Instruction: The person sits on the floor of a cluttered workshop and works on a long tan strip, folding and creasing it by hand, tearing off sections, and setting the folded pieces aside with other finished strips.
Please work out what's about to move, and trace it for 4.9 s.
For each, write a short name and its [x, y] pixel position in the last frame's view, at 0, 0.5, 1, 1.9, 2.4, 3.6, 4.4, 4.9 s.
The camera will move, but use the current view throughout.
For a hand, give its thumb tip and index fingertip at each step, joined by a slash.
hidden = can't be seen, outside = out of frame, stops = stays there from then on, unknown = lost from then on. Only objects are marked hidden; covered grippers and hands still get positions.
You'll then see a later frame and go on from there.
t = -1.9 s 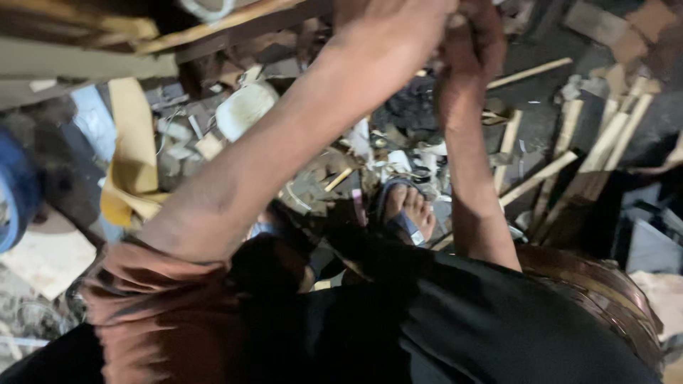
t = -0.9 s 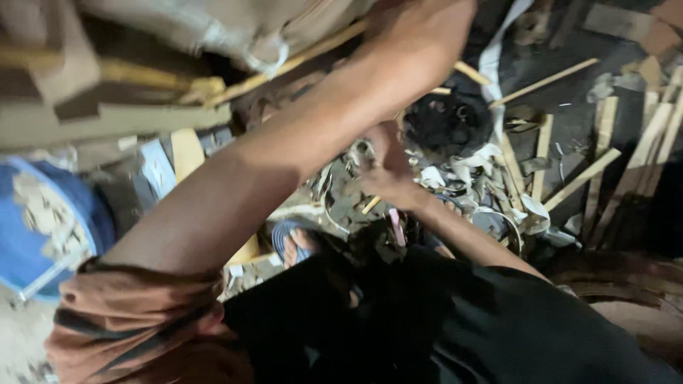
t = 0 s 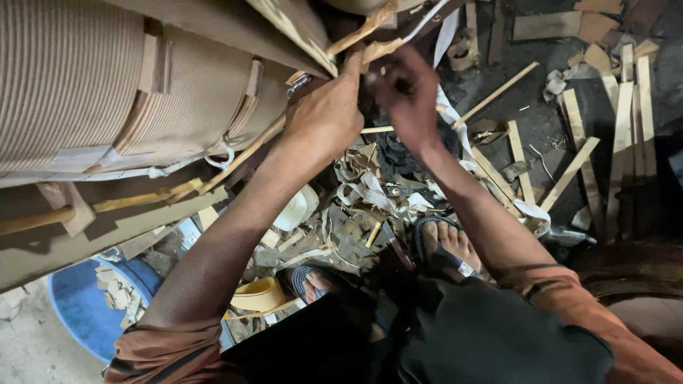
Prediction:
left hand: [343, 111]/[354, 49] [348, 109]/[346, 59] [357, 87]/[350, 78] [368, 90]/[347, 59] [371, 77]/[350, 58] [379, 99]/[365, 82] [325, 104]/[309, 90] unknown
right hand: [372, 82]/[378, 67] [377, 74]/[382, 92] [393, 106]/[387, 80] [421, 79]/[433, 60] [421, 73]/[419, 53] [416, 89]/[427, 73] [469, 105]/[451, 64] [432, 157]/[413, 136]

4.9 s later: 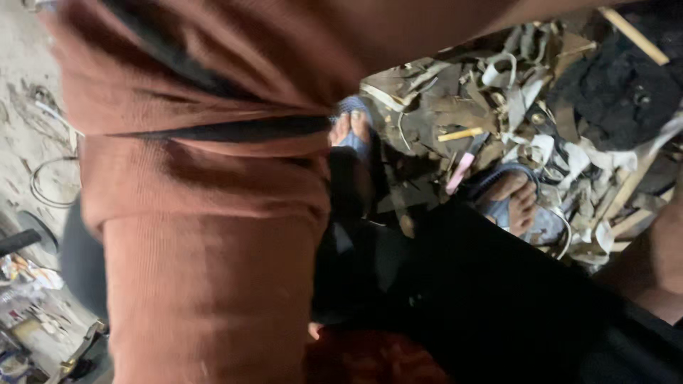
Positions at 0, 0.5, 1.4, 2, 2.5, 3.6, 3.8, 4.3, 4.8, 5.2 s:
long coiled tan paper strip: [247, 51] [247, 51] [273, 48] [342, 34] [359, 55] [365, 67] [364, 62] [335, 76] [348, 59] [348, 59]
short tan paper strip: hidden hidden hidden hidden hidden hidden hidden [508, 144] [562, 118] [586, 156]
right hand: [665, 138]/[666, 93] [597, 165]/[588, 130] [546, 133]/[571, 71] [475, 178]/[514, 105] [606, 157]/[659, 131] [441, 164]/[444, 108] [429, 150]/[441, 109] [527, 111]/[555, 90] [641, 83]/[673, 62] [668, 142]/outside

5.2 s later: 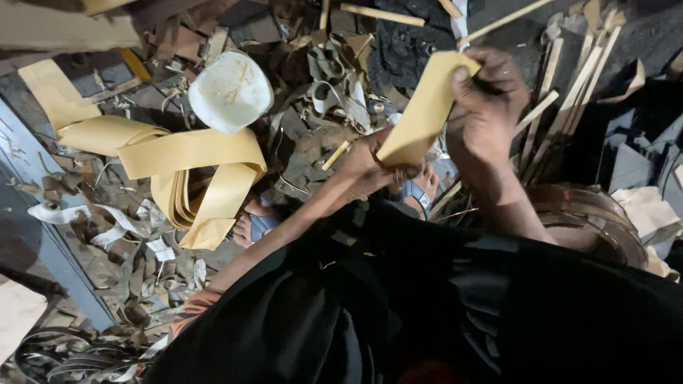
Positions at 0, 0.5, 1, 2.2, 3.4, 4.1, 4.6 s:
short tan paper strip: [424, 112] [381, 164] [395, 141] [449, 95] [425, 120] [386, 96] [363, 103]
left hand: [413, 173]/[415, 144] [365, 179]/[354, 165] [328, 170]/[321, 148] [308, 101]/[319, 92] [412, 77]/[391, 17] [346, 31]/[347, 40] [314, 49]/[314, 42]
right hand: [461, 71]/[469, 63] [409, 151]/[398, 98] [473, 136]/[464, 121] [561, 96]/[556, 104] [416, 91]/[419, 63] [412, 128]/[409, 107] [511, 133]/[494, 95]

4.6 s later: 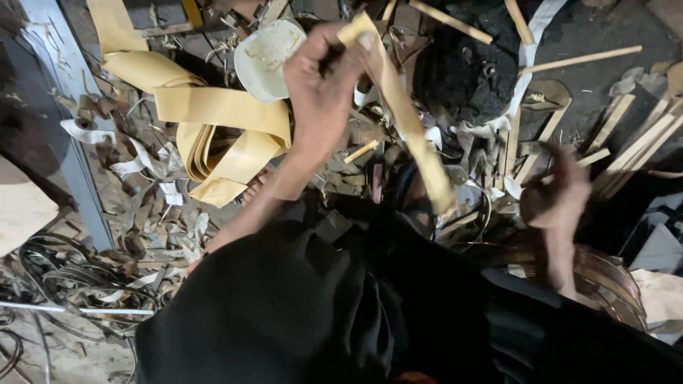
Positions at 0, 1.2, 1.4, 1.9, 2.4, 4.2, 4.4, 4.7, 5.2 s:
short tan paper strip: [403, 112] [351, 175] [347, 167] [362, 167] [442, 81] [448, 89] [420, 94] [468, 84] [421, 167]
left hand: [371, 44]/[372, 37] [316, 151]/[317, 140] [311, 140]/[312, 130] [349, 120]/[344, 121] [460, 17]/outside unknown
right hand: [546, 181]/[541, 137] [341, 70]/[321, 63] [343, 92]/[326, 74] [393, 92]/[348, 86] [454, 32]/[453, 19] outside outside outside [662, 34]/outside

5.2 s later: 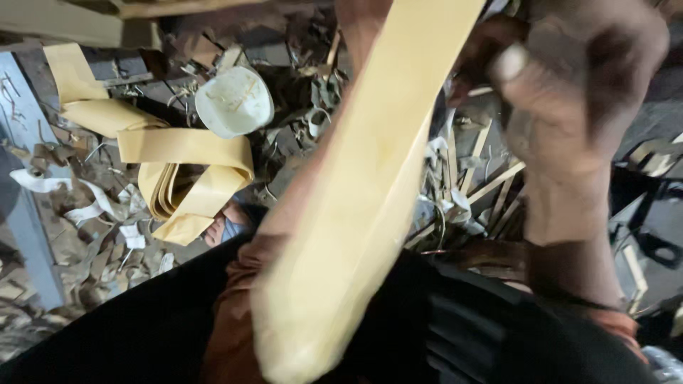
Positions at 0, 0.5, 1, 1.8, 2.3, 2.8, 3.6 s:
short tan paper strip: [368, 181] hidden hidden hidden outside outside [424, 60]
left hand: [444, 1]/outside outside outside outside [473, 11]/[461, 14] [482, 35]/[469, 10] [444, 21]/[451, 14]
right hand: [510, 67]/[546, 7] outside outside outside outside outside outside

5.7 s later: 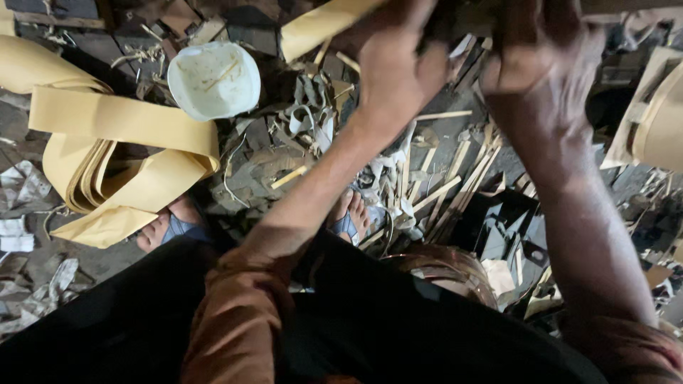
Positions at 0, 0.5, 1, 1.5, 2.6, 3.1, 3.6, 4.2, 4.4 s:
short tan paper strip: [326, 23] hidden hidden hidden [499, 1] [470, 1] [434, 26] [405, 78] [394, 79]

